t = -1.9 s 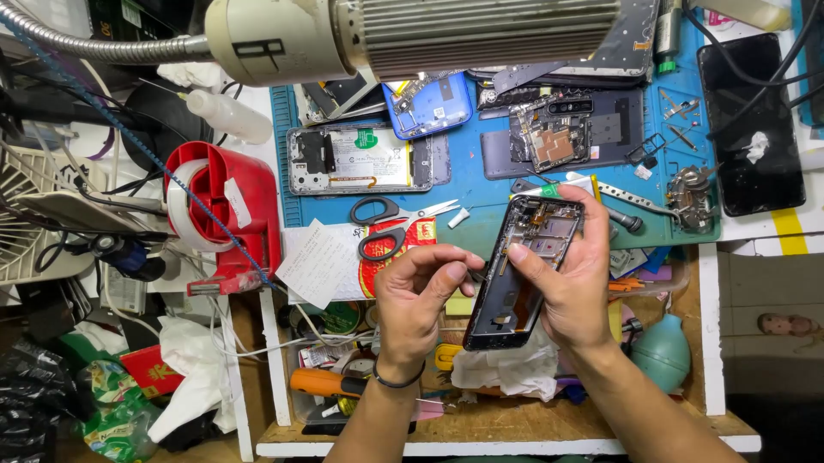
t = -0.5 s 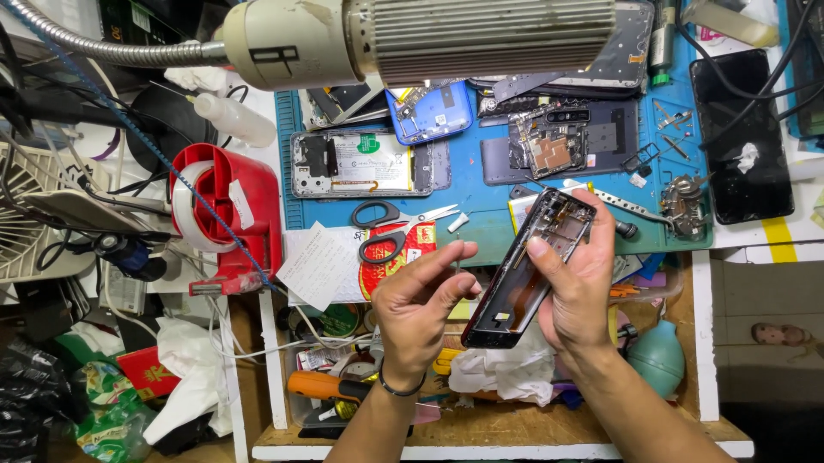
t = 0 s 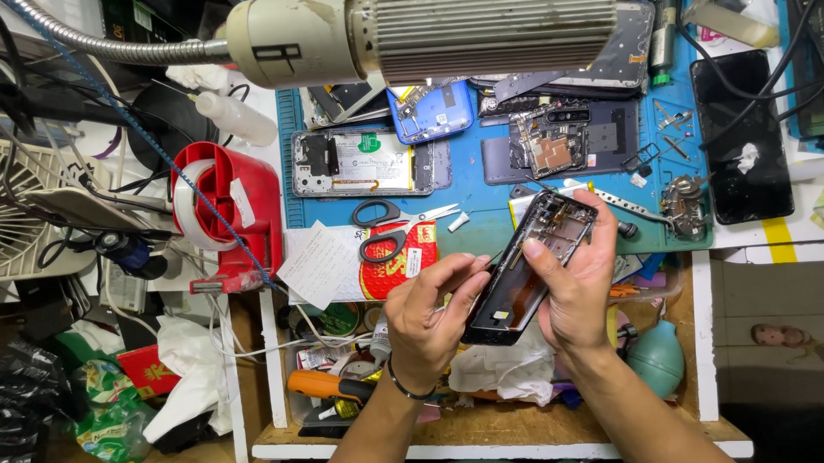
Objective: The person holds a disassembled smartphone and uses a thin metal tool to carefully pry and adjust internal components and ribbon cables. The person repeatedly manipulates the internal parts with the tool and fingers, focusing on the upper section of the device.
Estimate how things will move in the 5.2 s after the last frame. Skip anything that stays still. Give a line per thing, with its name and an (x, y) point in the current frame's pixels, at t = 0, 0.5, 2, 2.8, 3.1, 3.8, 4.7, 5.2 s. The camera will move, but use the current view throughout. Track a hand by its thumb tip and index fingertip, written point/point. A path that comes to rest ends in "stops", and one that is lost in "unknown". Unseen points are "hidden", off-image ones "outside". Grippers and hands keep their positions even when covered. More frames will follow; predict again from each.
thin metal tool: (493, 261) hidden (475, 269) (486, 261) (494, 264) hidden hidden hidden
left hand: (487, 280)/(472, 258) (494, 283)/(482, 273) (462, 271)/(455, 272) (476, 269)/(469, 273) (482, 272)/(478, 280) (503, 281)/(494, 282) (484, 277)/(477, 279) (485, 280)/(478, 282)

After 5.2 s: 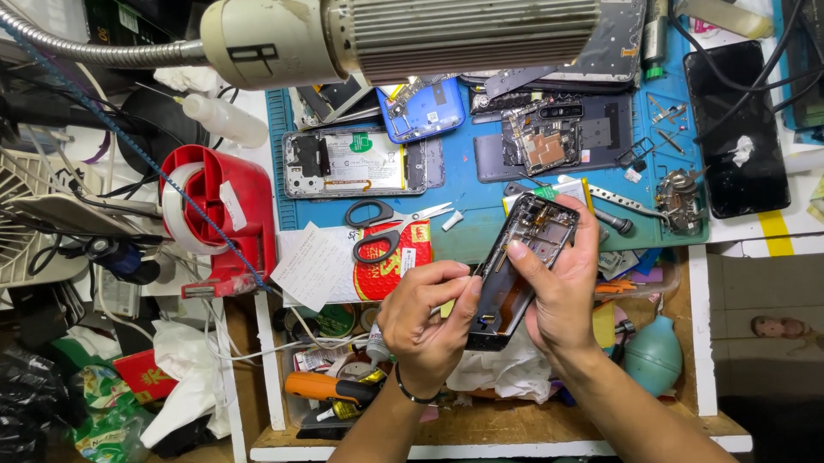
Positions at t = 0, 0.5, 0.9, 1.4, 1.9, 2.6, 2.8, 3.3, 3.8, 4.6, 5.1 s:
black disassembled smartphone frame: (519, 271) (522, 272) (522, 272) (522, 273) (518, 273) (497, 311) (497, 314) (497, 316) (504, 310) (508, 287) (508, 279)
thin metal tool: hidden hidden hidden hidden (475, 253) (453, 242) (451, 241) (450, 247) (448, 253) (458, 260) (463, 264)
left hand: (477, 280)/(470, 282) (492, 284)/(483, 285) (487, 277)/(478, 279) (491, 276)/(484, 279) (463, 264)/(462, 266) (448, 251)/(443, 249) (451, 254)/(444, 249) (463, 268)/(465, 248) (451, 257)/(450, 250) (427, 255)/(428, 235) (466, 274)/(459, 250)
right hand: (515, 244)/(560, 201) (511, 250)/(563, 205) (508, 250)/(562, 207) (508, 251)/(563, 207) (509, 250)/(564, 206) (478, 303)/(503, 209) (476, 303)/(499, 208) (481, 305)/(491, 209) (486, 289)/(501, 201) (493, 262)/(532, 190) (496, 255)/(542, 192)

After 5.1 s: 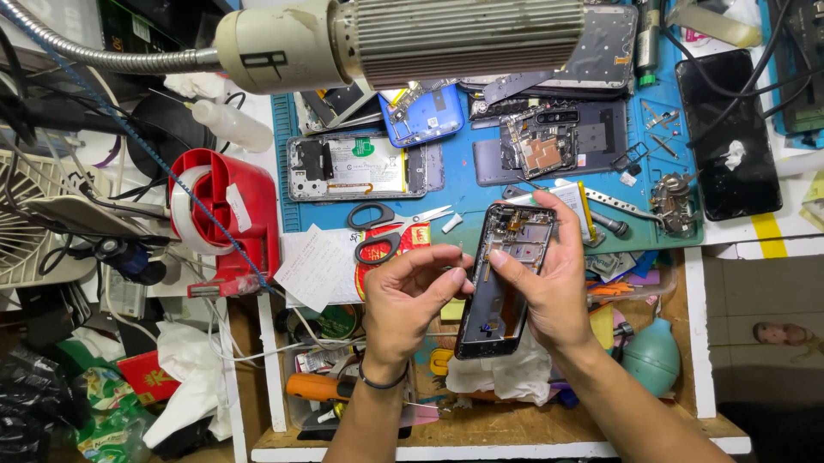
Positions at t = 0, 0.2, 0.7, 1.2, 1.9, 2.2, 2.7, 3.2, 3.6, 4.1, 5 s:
black disassembled smartphone frame: (506, 280) (505, 278) (507, 276) (508, 274) (517, 271) (518, 270) (521, 270) (521, 269) (523, 268) (519, 268) (516, 268)
left hand: (465, 274)/(457, 252) (467, 279)/(456, 248) (462, 272)/(458, 249) (459, 264)/(460, 250) (480, 270)/(478, 272) (481, 272)/(478, 276) (486, 276)/(482, 275) (482, 275)/(477, 266) (480, 276)/(479, 260) (475, 274)/(475, 261) (477, 269)/(467, 261)
right hand: (494, 256)/(539, 195) (494, 254)/(542, 193) (496, 252)/(545, 193) (496, 250)/(548, 191) (504, 251)/(561, 209) (504, 251)/(562, 209) (506, 251)/(564, 209) (507, 249)/(565, 207) (510, 248)/(568, 205) (509, 246)/(563, 204) (512, 248)/(558, 202)

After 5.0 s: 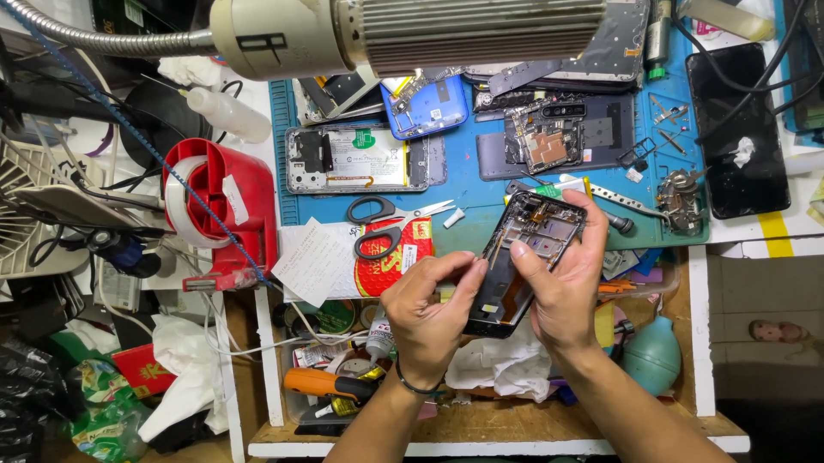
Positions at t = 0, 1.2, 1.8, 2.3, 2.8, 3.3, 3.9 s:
left hand: (481, 266)/(472, 258) (485, 281)/(454, 246) (480, 273)/(453, 236) (482, 275)/(458, 242) (479, 272)/(462, 251) (457, 258)/(465, 246) (464, 271)/(455, 256)
right hand: (517, 245)/(566, 198) (511, 255)/(550, 194) (508, 249)/(546, 193) (508, 250)/(547, 193) (509, 249)/(547, 193) stops

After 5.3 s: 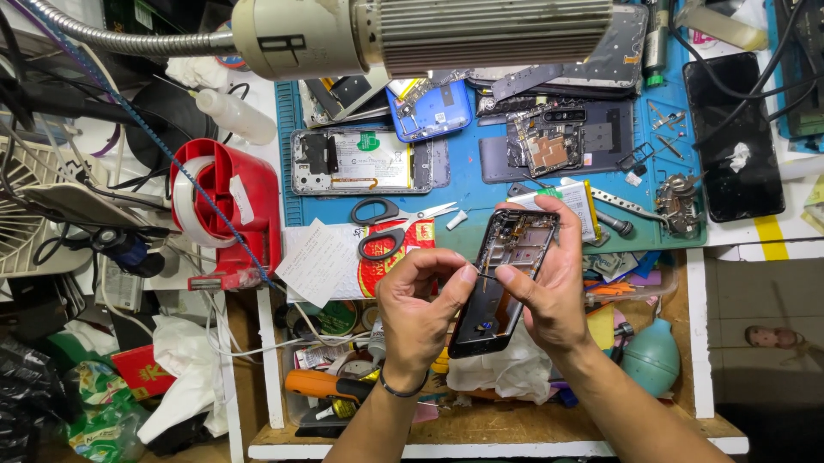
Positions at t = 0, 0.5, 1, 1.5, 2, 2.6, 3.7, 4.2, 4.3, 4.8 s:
black disassembled smartphone frame: (503, 283) (504, 282) (504, 282) (502, 284) (503, 285) (508, 276) (520, 271) (526, 269) stops
thin metal tool: (485, 274) (488, 272) (485, 268) (466, 260) (451, 254) (486, 256) (494, 262) hidden hidden hidden
left hand: (473, 269)/(462, 261) (476, 269)/(465, 258) (484, 276)/(470, 251) (469, 270)/(460, 245) (455, 261)/(445, 235) (473, 265)/(461, 259) (495, 276)/(480, 275) (495, 279)/(485, 285) stops
right hand: (497, 270)/(541, 200) (500, 271)/(540, 200) (500, 269)/(539, 198) (499, 267)/(534, 200) (505, 256)/(530, 197) (508, 254)/(546, 196) (510, 256)/(568, 197) (518, 254)/(570, 208) (519, 255)/(569, 213) (514, 260)/(567, 216)

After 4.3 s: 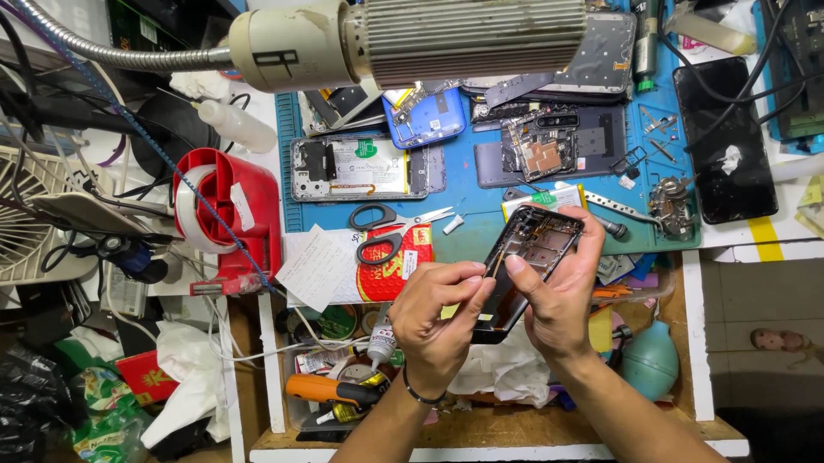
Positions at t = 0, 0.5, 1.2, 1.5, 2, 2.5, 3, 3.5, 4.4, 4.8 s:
left hand: (492, 282)/(480, 287) (489, 279)/(477, 290) (494, 280)/(481, 294) (488, 280)/(477, 296) (490, 283)/(478, 299) (494, 283)/(481, 300) (491, 285)/(480, 301) (498, 285)/(488, 287) (489, 280)/(490, 275) (490, 279)/(486, 263)
right hand: (513, 258)/(562, 215) (508, 263)/(560, 219) (504, 264)/(559, 216) (496, 267)/(555, 215) (504, 255)/(549, 221) (511, 251)/(551, 220) (503, 257)/(550, 221) (509, 251)/(557, 220) (509, 255)/(558, 223) (498, 260)/(555, 222)

